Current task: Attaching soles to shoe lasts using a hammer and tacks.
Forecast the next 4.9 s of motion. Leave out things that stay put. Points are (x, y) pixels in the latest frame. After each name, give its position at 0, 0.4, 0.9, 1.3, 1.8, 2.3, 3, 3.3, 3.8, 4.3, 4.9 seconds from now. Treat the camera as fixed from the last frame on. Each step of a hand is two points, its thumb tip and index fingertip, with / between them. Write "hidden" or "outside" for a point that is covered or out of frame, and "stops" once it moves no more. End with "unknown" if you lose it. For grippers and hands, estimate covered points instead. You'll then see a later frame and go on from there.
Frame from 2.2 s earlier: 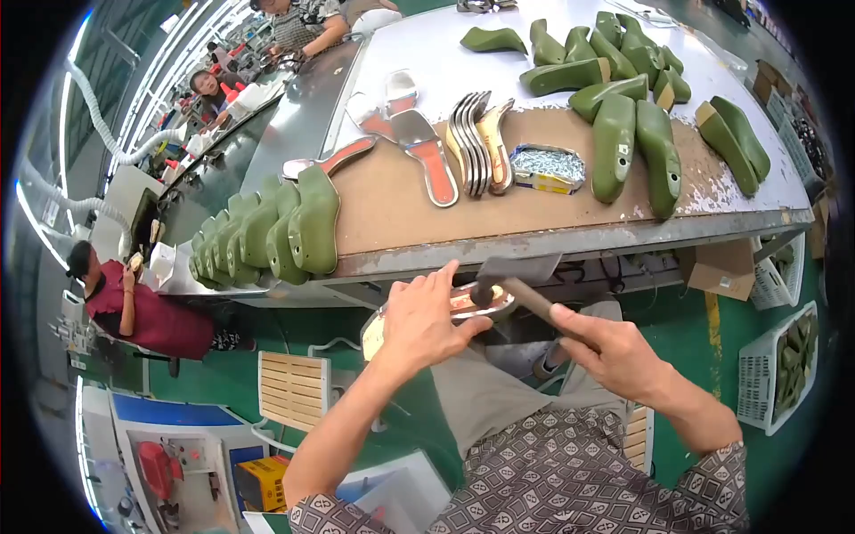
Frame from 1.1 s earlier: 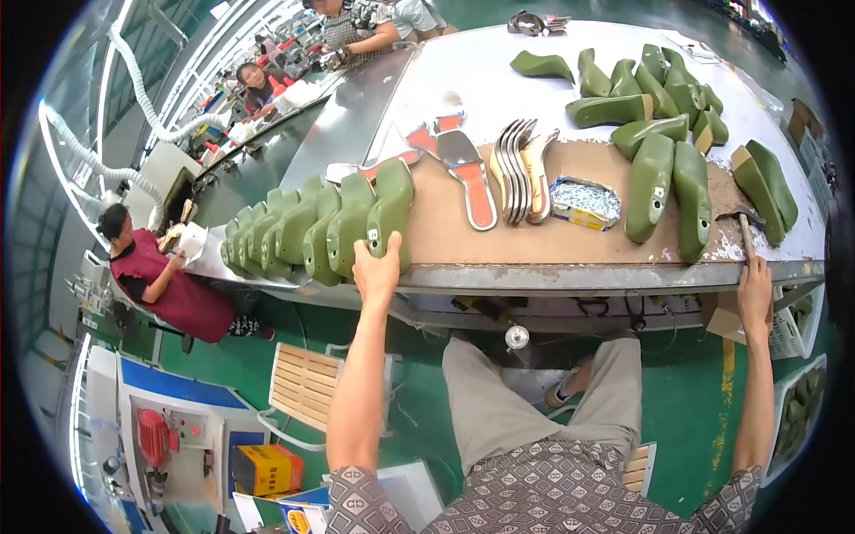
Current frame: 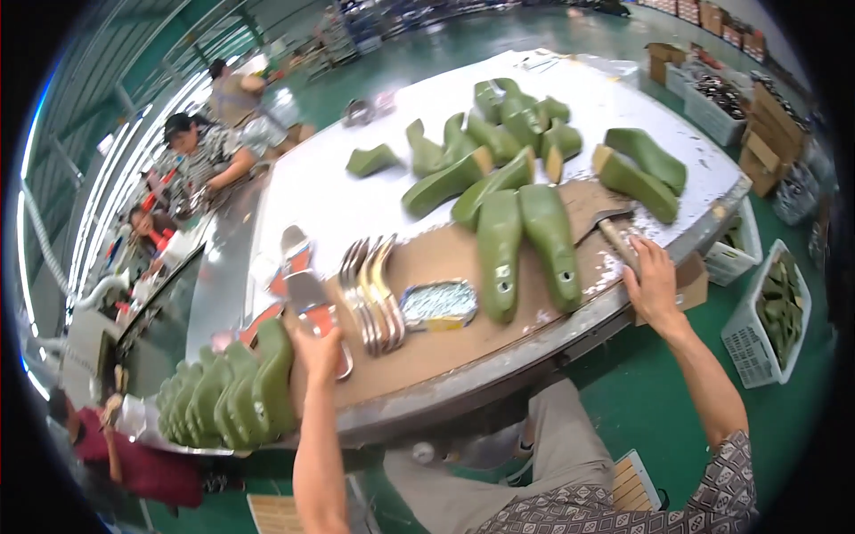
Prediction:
green shoe last with tan toe: (560, 147) (568, 144) (570, 141) (571, 216) (423, 505) (365, 500) (378, 474) (335, 487) (361, 479) (391, 468) (394, 468)
silver-edged orange and yellow sole: (318, 318) (311, 374) (311, 374) (312, 388) (383, 485) (345, 491) (377, 470) (329, 481) (319, 480) (382, 466) (373, 471)
left hand: (332, 324)/(307, 314) (323, 373)/(316, 360) (319, 378)/(314, 371) (315, 393)/(295, 374) (425, 509)/(407, 466) (266, 498)/(265, 452) (405, 373)/(408, 351) (449, 295)/(441, 293) (423, 281)/(417, 287) (385, 440)/(377, 433) (401, 449)/(402, 443)
right hand: (631, 270)/(635, 238) (551, 181)/(562, 164) (568, 156)/(572, 156) (660, 255)/(627, 258) (471, 478)/(442, 470) (459, 477)/(422, 464) (438, 451)/(409, 446) (425, 453)/(399, 443) (419, 453)/(391, 443) (425, 454)/(405, 442) (647, 263)/(643, 239)

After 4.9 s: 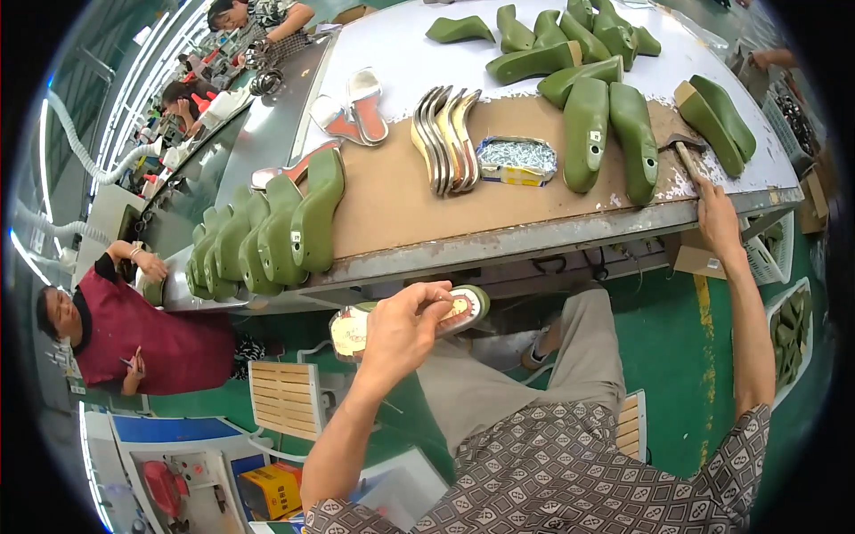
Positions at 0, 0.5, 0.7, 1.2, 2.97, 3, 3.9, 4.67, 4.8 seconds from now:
hammer with wooden handle: (687, 160) (594, 233) (550, 277) (566, 247) (557, 254) (530, 273) (567, 255) (576, 238) (688, 178)
green shoe last with tan toe: (434, 324) (430, 323) (419, 326) (413, 325) stops
left hand: (443, 306)/(445, 299) (449, 309)/(451, 299) (460, 307)/(454, 302) (437, 344)/(434, 294) (451, 337)/(434, 286) (452, 336)/(434, 281) (453, 338)/(411, 261) (446, 340)/(421, 273) (446, 339)/(436, 281)
right hand: (702, 203)/(703, 180) (644, 300)/(636, 258) (593, 344)/(580, 300) (609, 333)/(605, 281) (570, 342)/(574, 289) (563, 342)/(567, 292) (570, 340)/(577, 288) (599, 301)/(597, 259) (687, 246)/(698, 209)

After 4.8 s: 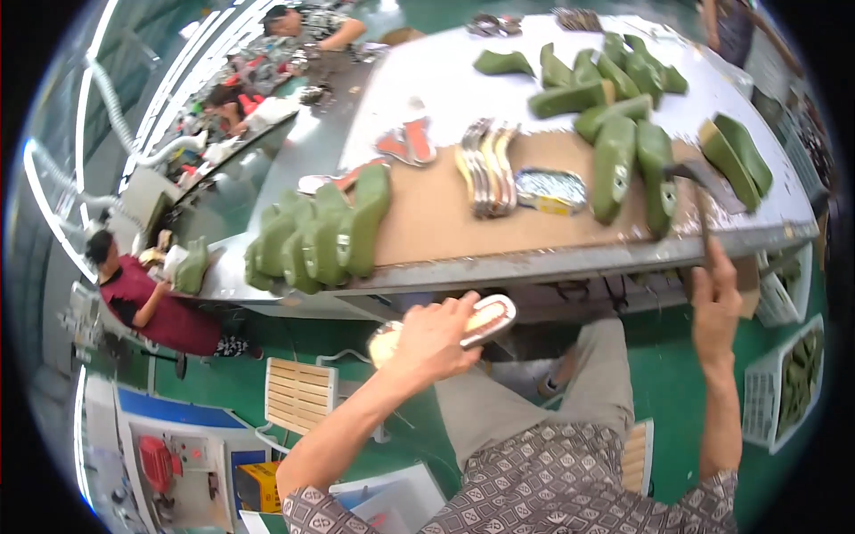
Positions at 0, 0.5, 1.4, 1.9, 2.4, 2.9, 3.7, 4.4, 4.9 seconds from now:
green shoe last with tan toe: (445, 334) (392, 229) (400, 217) (401, 215) (394, 221) stops
green shoe last with tan toe: (570, 99) (570, 99) (570, 99) (570, 99) (570, 99) (575, 107) (551, 172) (430, 346) (386, 344)
silver-edged orange and yellow sole: hidden hidden (503, 77) (572, 258) (719, 293) (713, 342) (650, 179) (433, 336) (384, 334)
left hand: (475, 349)/(471, 293) (361, 256)/(339, 250) (400, 254)/(370, 245) (399, 258)/(365, 239) (560, 177)/(553, 147) (567, 119)/(541, 94) (564, 212)/(519, 176) (373, 342)/(365, 317) (556, 186)/(550, 174)
right hand: (700, 274)/(711, 240) (671, 228)/(671, 207) (517, 94)/(512, 94) (586, 284)/(560, 298) (717, 321)/(704, 304) (704, 364)/(687, 365) (636, 266)/(652, 233) (494, 334)/(476, 306) (481, 336)/(469, 317)

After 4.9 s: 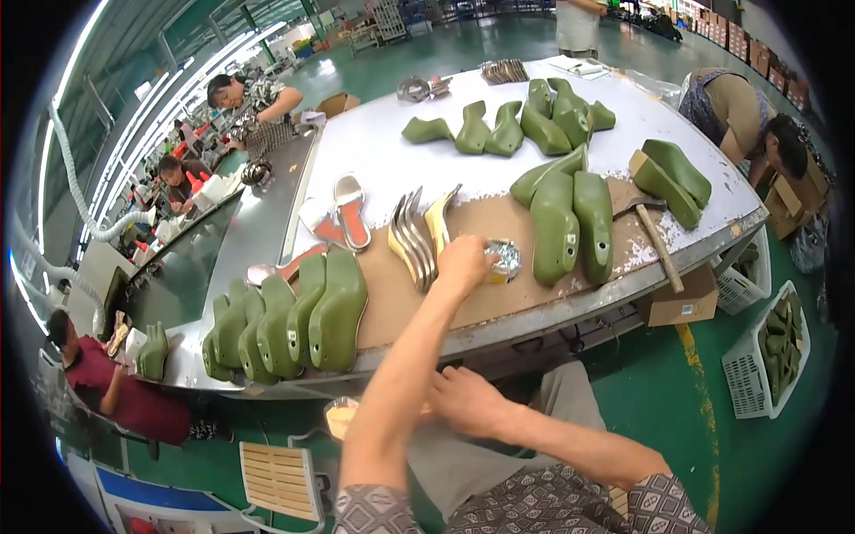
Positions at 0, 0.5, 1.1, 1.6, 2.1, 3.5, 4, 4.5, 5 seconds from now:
hammer with wooden handle: (653, 236) (653, 236) (653, 236) (654, 221) (682, 233) (603, 288) (516, 357) (504, 362) (537, 363)
green shoe last with tan toe: (350, 427) (369, 421) (395, 412) (412, 405) (410, 406) (403, 413) stops
silver-edged orange and yellow sole: (347, 417) (341, 410) (390, 403) (398, 403) (400, 404) (401, 406) stops
left hand: (492, 251)/(486, 240) (484, 241)/(478, 236) (412, 381)/(404, 380) (438, 394)/(436, 389) (438, 396)/(436, 390) (440, 420)/(427, 384) (446, 417)/(432, 382) (441, 419)/(426, 385) (443, 419)/(425, 387)
right hand: (440, 406)/(426, 390) (434, 405)/(425, 392) (441, 405)/(419, 377) (669, 236)/(675, 219) (674, 269)/(685, 244) (611, 393)/(610, 330) (555, 392)/(537, 355) (543, 422)/(529, 381) (551, 420)/(545, 384)

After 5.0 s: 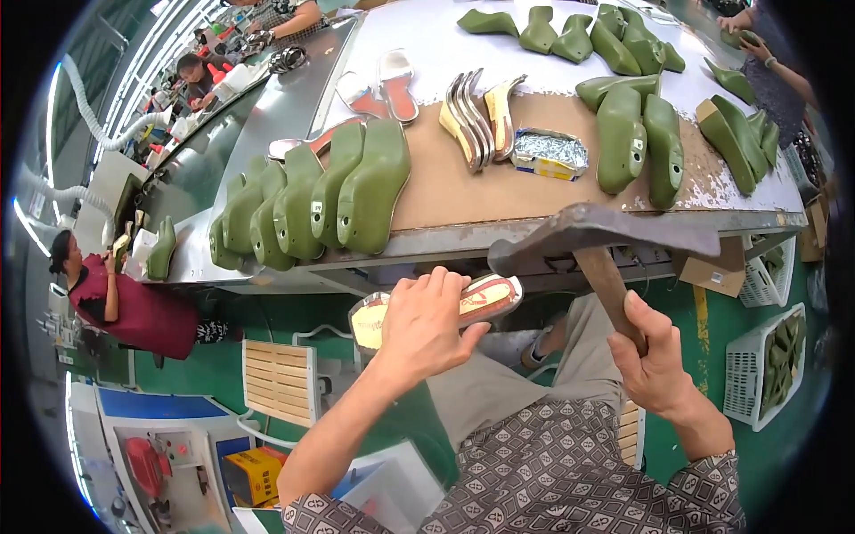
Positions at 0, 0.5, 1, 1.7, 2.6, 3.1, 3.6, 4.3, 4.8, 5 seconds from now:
hammer with wooden handle: (601, 274) (537, 310) (747, 187) (715, 173) (719, 179) stops
green shoe last with tan toe: (438, 318) (438, 312) (415, 195) (451, 159) stops
green shoe last with tan toe: (615, 87) (615, 87) (615, 87) (615, 87) (610, 92) (633, 52) (656, 209) (502, 326) (454, 289) (476, 295)
silver-edged orange and yellow sole: (436, 310) (435, 305) (372, 200) hidden hidden hidden hidden hidden hidden hidden
silver-edged orange and yellow sole: (317, 143) (317, 143) (317, 143) (317, 143) (321, 106) (427, 116) (487, 299) (476, 338) (426, 296) (460, 289)
left hand: (477, 327)/(463, 285) (473, 329)/(463, 279) (435, 210)/(376, 160) (414, 183)/(383, 155) (320, 89)/(306, 86) (353, 136)/(357, 125) (488, 302)/(485, 283) (488, 328)/(476, 312) (442, 329)/(416, 274) (456, 329)/(445, 282)
right hand: (610, 344)/(619, 296) (583, 335)/(562, 317) (739, 230)/(746, 206) (719, 216)/(720, 194) (638, 103)/(637, 79) (639, 87)/(663, 78) (641, 277)/(668, 192) (506, 399)/(530, 314) (694, 246)/(704, 225) (712, 209)/(724, 190)

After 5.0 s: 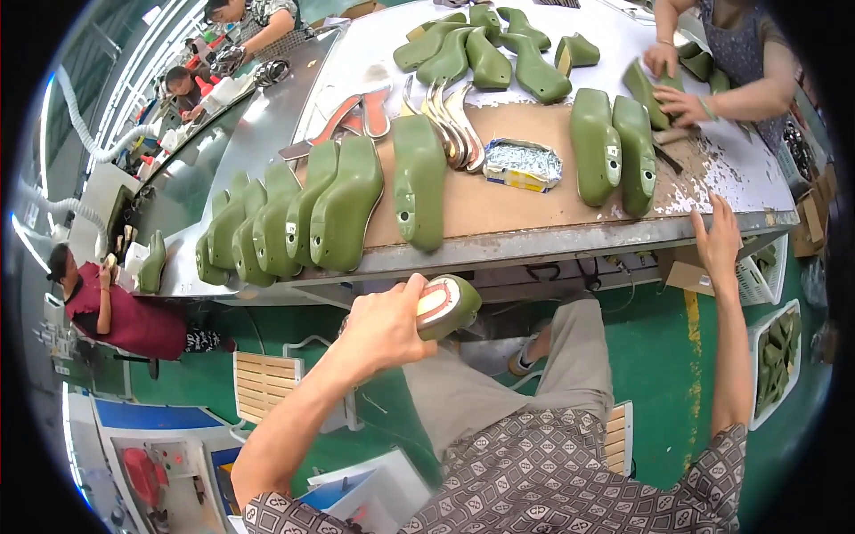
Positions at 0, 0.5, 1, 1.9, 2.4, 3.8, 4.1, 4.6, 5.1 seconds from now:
hammer with wooden handle: (668, 142) (668, 142) (679, 147) (734, 232) (600, 242) (490, 287) (550, 253) (553, 256) (496, 238)
green shoe last with tan toe: (444, 310) (432, 312) (438, 309) (438, 309) (424, 316) (397, 323) (411, 318) (418, 315) (407, 327)
silver-edged orange and yellow sole: (427, 304) (417, 307) (438, 297) (438, 297) (417, 311) (395, 315) (406, 311) (413, 309) (403, 317)
left hand: (428, 341)/(417, 295) (446, 339)/(431, 284) (498, 204)/(498, 193) (494, 177)/(493, 168) (434, 295)/(431, 294) (459, 298)/(452, 297) (450, 326)/(431, 269) (456, 324)/(435, 285) (440, 336)/(426, 297)
right hand: (700, 213)/(712, 193) (668, 174)/(671, 154) (655, 179)/(661, 182) (708, 310)/(717, 283) (601, 314)/(607, 272) (586, 348)/(562, 309) (606, 339)/(601, 288) (597, 340)/(588, 292) (586, 319)/(574, 266)

